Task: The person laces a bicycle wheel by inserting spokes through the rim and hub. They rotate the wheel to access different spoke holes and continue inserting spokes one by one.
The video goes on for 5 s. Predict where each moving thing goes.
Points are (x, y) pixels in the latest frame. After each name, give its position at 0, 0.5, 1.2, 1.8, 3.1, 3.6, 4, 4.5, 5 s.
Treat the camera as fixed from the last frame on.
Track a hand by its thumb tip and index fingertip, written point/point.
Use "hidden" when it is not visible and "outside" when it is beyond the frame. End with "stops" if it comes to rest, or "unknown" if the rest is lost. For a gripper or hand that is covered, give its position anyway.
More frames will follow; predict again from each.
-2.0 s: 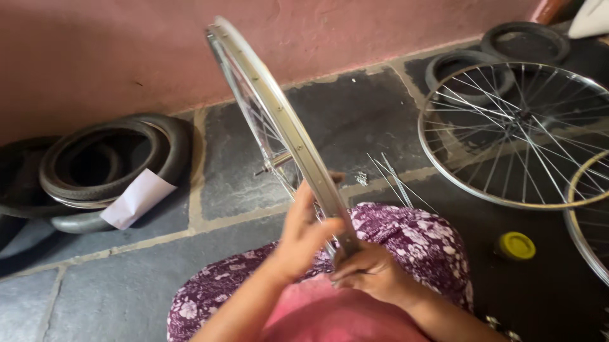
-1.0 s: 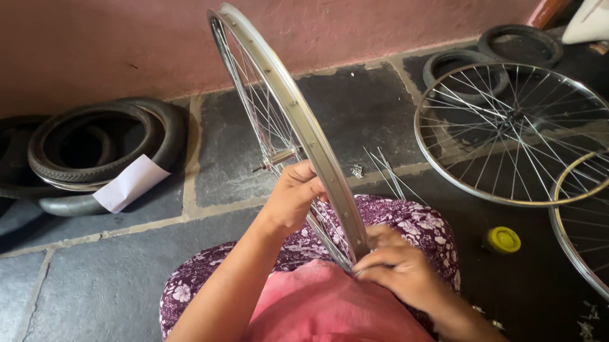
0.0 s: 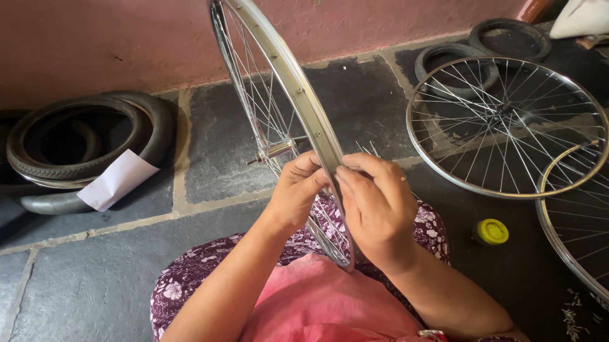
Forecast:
partly laced silver bicycle wheel: (282, 145) (279, 148) (277, 149) (276, 150) (256, 140) (248, 134) (248, 135) stops
left hand: (330, 173)/(338, 167) (326, 180)/(333, 167) (326, 176)/(339, 181) (320, 184)/(330, 177) (190, 199)/(196, 166) (191, 198)/(196, 166) (208, 204)/(212, 173) (214, 241)/(214, 213) (243, 205)/(213, 160)
right hand: (342, 176)/(343, 168) (347, 193)/(338, 179) (342, 231)/(353, 199) (340, 249)/(363, 223) (270, 127)/(277, 121) (255, 142)/(229, 123) (252, 131)/(249, 120) (261, 129)/(252, 131) (256, 146)/(251, 151)

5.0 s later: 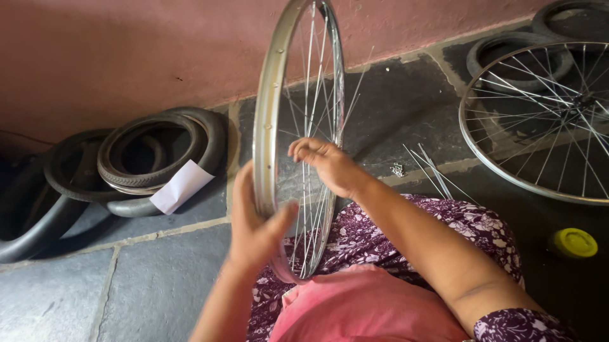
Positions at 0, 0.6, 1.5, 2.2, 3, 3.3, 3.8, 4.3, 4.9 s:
partly laced silver bicycle wheel: (299, 143) (298, 151) (301, 140) (311, 140) (315, 160) (310, 160) (320, 157) stops
small metal spoke nipple: hidden hidden hidden hidden (386, 301) (415, 280) (408, 196) hidden hidden
left hand: (290, 210)/(262, 168) (254, 257)/(250, 212) (247, 246)/(244, 187) (380, 187)/(360, 148) (374, 204)/(381, 207) (369, 198)/(378, 195) (384, 198)/(389, 196) (386, 192)/(394, 189) (380, 196)/(389, 192)
right hand: (301, 152)/(296, 157) (407, 145)/(406, 140) (408, 188)/(407, 184) (365, 260)/(366, 253) (390, 308)/(387, 298) (421, 280)/(419, 271) (417, 201)/(420, 192) (400, 196)/(401, 188) (405, 213)/(390, 199)

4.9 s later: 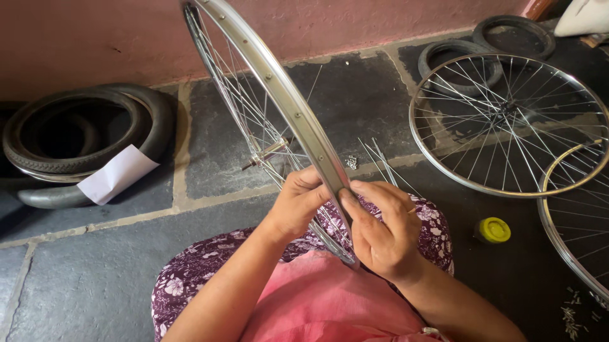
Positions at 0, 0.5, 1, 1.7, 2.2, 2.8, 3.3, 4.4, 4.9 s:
partly laced silver bicycle wheel: (273, 147) (271, 148) (271, 149) (256, 132) (244, 133) (235, 134) (240, 133) (254, 137) (243, 137)
left hand: (335, 188)/(344, 184) (331, 187)/(344, 192) (328, 191)/(341, 196) (257, 165)/(252, 127) (184, 180)/(173, 133) (197, 191)/(187, 149) (212, 207)/(206, 161) (183, 227)/(195, 180) (160, 251)/(156, 206)
right hand: (358, 205)/(344, 191) (361, 240)/(367, 217) (356, 249)/(368, 223) (283, 254)/(296, 193) (313, 129)/(327, 128) (234, 135)/(212, 118) (243, 117)/(247, 113) (303, 138)/(297, 127) (362, 180)/(362, 178)

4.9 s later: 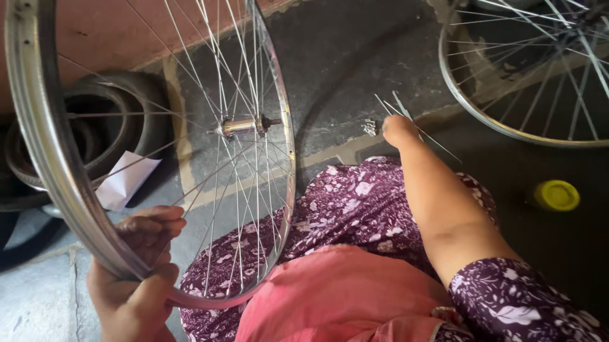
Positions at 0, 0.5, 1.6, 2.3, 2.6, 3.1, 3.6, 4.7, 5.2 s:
partly laced silver bicycle wheel: (233, 125) (228, 128) (269, 128) (265, 139) (259, 143) stops
small metal spoke nipple: hidden hidden (353, 266) (373, 275) (392, 252) (386, 196) hidden hidden hidden
left hand: (171, 270)/(155, 225) (163, 279)/(150, 230) (319, 192)/(337, 175) (346, 187)/(353, 189) (344, 183)/(353, 175) (354, 183)/(362, 173) (351, 177)/(359, 170) (351, 185)/(361, 172) (352, 182)/(366, 178)
right hand: (385, 130)/(385, 128) (374, 136)/(382, 133) (360, 264)/(356, 262) (378, 272)/(375, 272) (397, 250)/(394, 246) (397, 196)/(401, 190) (370, 190)/(370, 187) (374, 204)/(360, 197) (374, 206)/(361, 193)

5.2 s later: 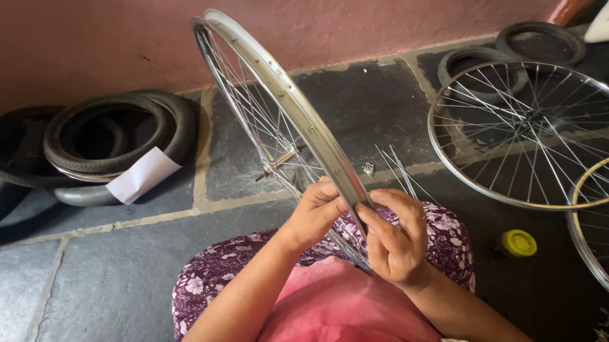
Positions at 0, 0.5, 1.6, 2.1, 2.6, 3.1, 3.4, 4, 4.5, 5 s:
partly laced silver bicycle wheel: (284, 157) (284, 156) (289, 154) (288, 154) (290, 141) (261, 138) (266, 139) (268, 138) stops
left hand: (354, 200)/(365, 200) (343, 198)/(357, 198) (344, 201)/(352, 197) (341, 200)/(352, 198) (296, 178)/(313, 155) (179, 197)/(174, 164) (200, 203)/(202, 167) (218, 205)/(219, 170) (220, 220)/(223, 185) (254, 254)/(245, 219)
right hand: (371, 221)/(362, 206) (351, 252)/(389, 210) (348, 256)/(378, 208) (347, 254)/(375, 205) (308, 238)/(340, 183) (324, 142)/(339, 131) (314, 98)/(325, 84) (271, 149)/(249, 126) (268, 131)/(262, 130) (269, 127)/(266, 128)

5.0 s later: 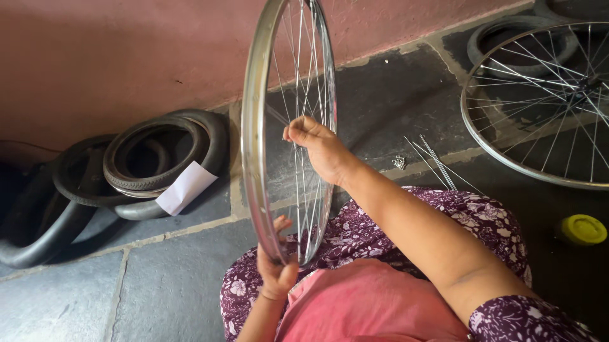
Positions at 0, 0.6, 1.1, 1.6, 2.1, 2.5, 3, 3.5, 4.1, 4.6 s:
partly laced silver bicycle wheel: (297, 141) (300, 146) (290, 145) (284, 145) (287, 145) (303, 132) (322, 145) (326, 148) (330, 146) (324, 149)
small metal spoke nipple: hidden hidden hidden hidden hidden hidden (397, 290) (416, 288) (442, 205) hidden
left hand: (290, 256)/(278, 222) (255, 216)/(253, 172) (240, 252)/(234, 213) (226, 249)/(224, 211) (238, 246)/(236, 215) (333, 193)/(325, 174) (371, 205)/(388, 188) (397, 203)/(402, 202) (397, 192)/(403, 193) (391, 199)/(398, 194)
right hand: (293, 131)/(290, 133) (302, 175)/(295, 158) (419, 168)/(415, 163) (402, 187)/(409, 180) (404, 176)/(408, 170) (389, 197)/(383, 194) (399, 287)/(397, 282) (419, 283)/(414, 282) (451, 204)/(453, 196) (409, 200)/(408, 190)

